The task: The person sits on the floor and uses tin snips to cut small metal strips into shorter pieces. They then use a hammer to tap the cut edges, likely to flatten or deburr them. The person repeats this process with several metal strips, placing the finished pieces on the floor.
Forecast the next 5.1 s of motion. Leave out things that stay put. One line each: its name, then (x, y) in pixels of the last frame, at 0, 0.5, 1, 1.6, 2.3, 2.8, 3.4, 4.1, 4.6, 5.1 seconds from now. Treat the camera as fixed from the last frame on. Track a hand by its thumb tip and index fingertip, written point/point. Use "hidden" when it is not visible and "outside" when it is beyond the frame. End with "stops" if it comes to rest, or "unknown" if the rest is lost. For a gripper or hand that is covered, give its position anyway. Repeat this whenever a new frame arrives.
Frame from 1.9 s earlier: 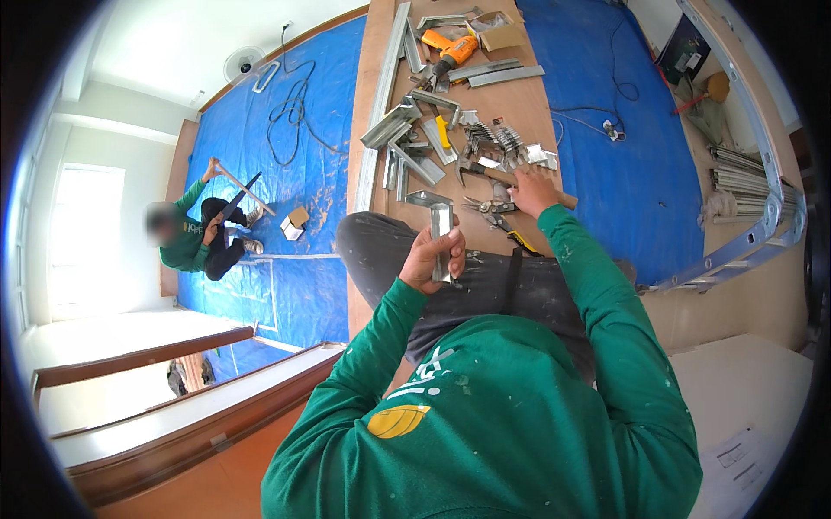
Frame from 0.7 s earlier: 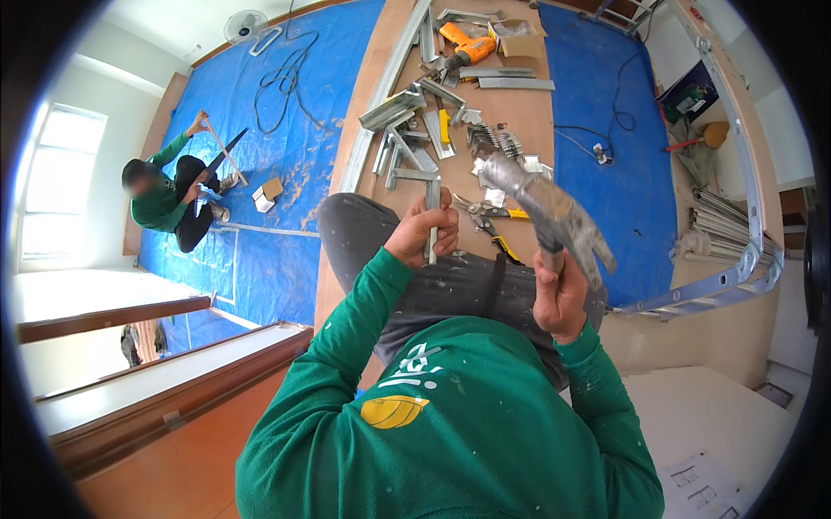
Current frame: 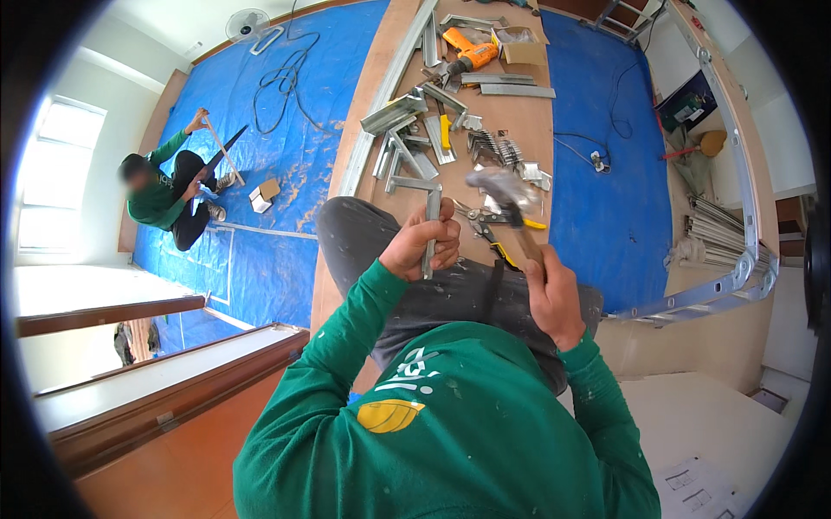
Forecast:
claw hammer with wooden handle: (518, 223) (519, 235) (533, 213) (553, 206) (523, 247) (529, 278) (518, 238) (537, 240) (557, 199) (522, 242)
L-shaped bent metal bracket: (431, 210) (428, 216) (425, 205) (496, 225) (467, 209) (460, 202) (454, 193) (446, 197) (431, 194) (437, 186)
left hand: (448, 226)/(438, 215) (448, 235)/(437, 223) (445, 235)/(433, 224) (490, 236)/(475, 218) (471, 220)/(456, 224) (463, 213)/(452, 217) (458, 209)/(448, 216) (448, 210)/(439, 217) (439, 207)/(429, 217) (445, 201)/(433, 213)
right hand: (528, 259)/(531, 255) (528, 258)/(530, 253) (536, 264)/(537, 261) (526, 243)/(526, 232) (541, 275)/(550, 268) (534, 287)/(545, 276) (524, 270)/(533, 260) (516, 270)/(526, 265) (548, 238)/(551, 236) (521, 263)/(530, 255)

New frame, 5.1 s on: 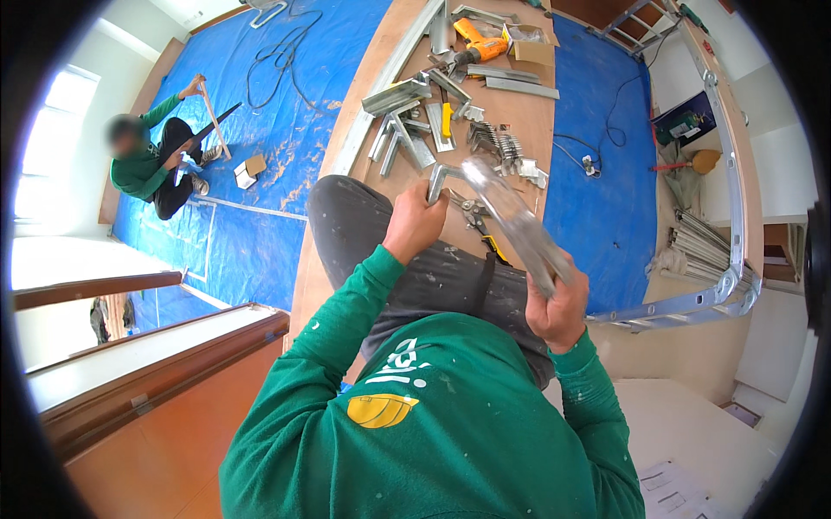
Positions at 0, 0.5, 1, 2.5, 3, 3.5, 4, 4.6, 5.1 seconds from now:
claw hammer with wooden handle: (526, 240) (555, 222) (520, 218) (501, 188) (542, 164) (556, 178) (531, 191) (517, 207) (527, 183)
L-shaped bent metal bracket: (439, 176) (434, 172) (433, 173) (400, 167) (420, 184) (418, 188) (410, 173) (456, 176) (435, 177)
left hand: (445, 192)/(431, 202) (440, 189)/(427, 197) (440, 190)/(426, 196) (420, 171)/(421, 184) (441, 198)/(434, 205) (405, 162)/(440, 192) (420, 162)/(428, 169) (459, 189)/(444, 188) (441, 194)/(426, 186)
right hand: (524, 261)/(533, 254) (526, 253)/(530, 236) (515, 255)/(523, 242) (510, 216)/(509, 217) (564, 199)/(558, 216) (560, 202)/(554, 217) (521, 230)/(526, 222) (529, 235)/(536, 226) (534, 221)/(540, 224)

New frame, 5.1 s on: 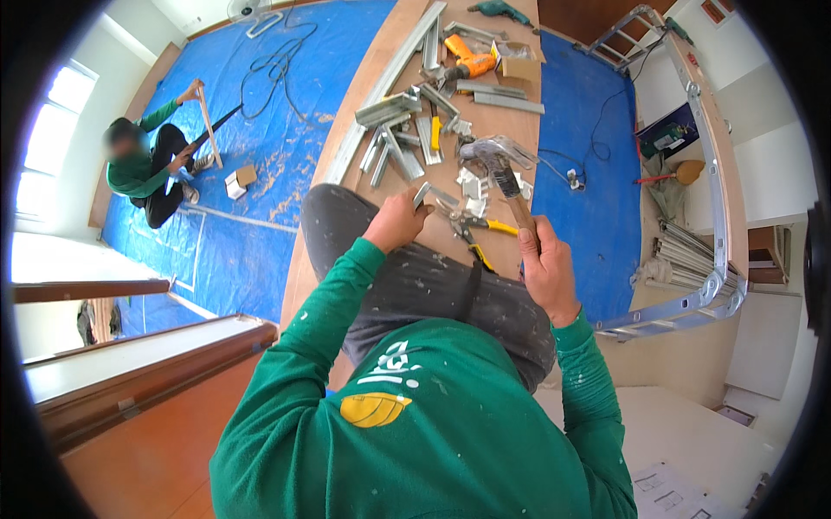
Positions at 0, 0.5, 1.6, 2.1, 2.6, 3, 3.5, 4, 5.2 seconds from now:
claw hammer with wooden handle: (514, 197) (482, 243) (459, 229) stops
L-shaped bent metal bracket: (427, 193) (386, 115) (400, 111) (389, 116) stops
straight metal strip: (509, 103) (509, 103) (509, 103) (509, 103) (509, 103) (509, 103) (509, 103) (509, 109) (548, 173)
left hand: (432, 210)/(418, 202) (381, 127)/(377, 135) (391, 122)/(381, 119) (338, 124)/(335, 123) (338, 117)/(333, 118) (332, 114)/(327, 115) (340, 111)/(339, 111) (342, 110)/(339, 110) (474, 166)/(480, 166)
right hand: (521, 234)/(526, 237) (487, 263)/(495, 263) (466, 249)/(473, 236) (463, 249)/(471, 237) (492, 204)/(499, 188) (539, 135)/(541, 115) (547, 131)/(546, 114) (546, 126)/(547, 112) (532, 231)/(538, 220)

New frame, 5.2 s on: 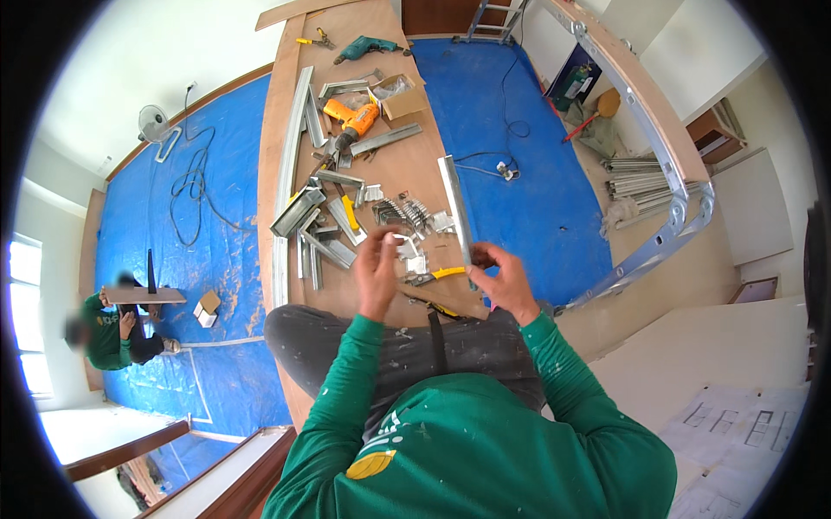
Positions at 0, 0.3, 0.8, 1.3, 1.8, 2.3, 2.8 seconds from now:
claw hammer with wooden handle: (422, 297) (422, 297) (403, 289) (412, 279) (406, 259) (405, 273) (405, 273)
straight metal strip: (456, 214) (438, 258) (332, 295) (346, 293) (352, 292) (355, 289) (357, 287)
left hand: (387, 234)/(395, 229) (422, 253)/(439, 253) (321, 278)/(337, 278) (340, 274)/(353, 275) (346, 273)/(361, 273) (355, 265)/(366, 267) (357, 264)/(367, 267)
right hand: (470, 267)/(472, 251) (442, 316)/(450, 289) (434, 307)/(437, 284) (434, 286)/(436, 273) (437, 262)/(435, 246) (441, 253)/(436, 239) (529, 354)/(486, 310)

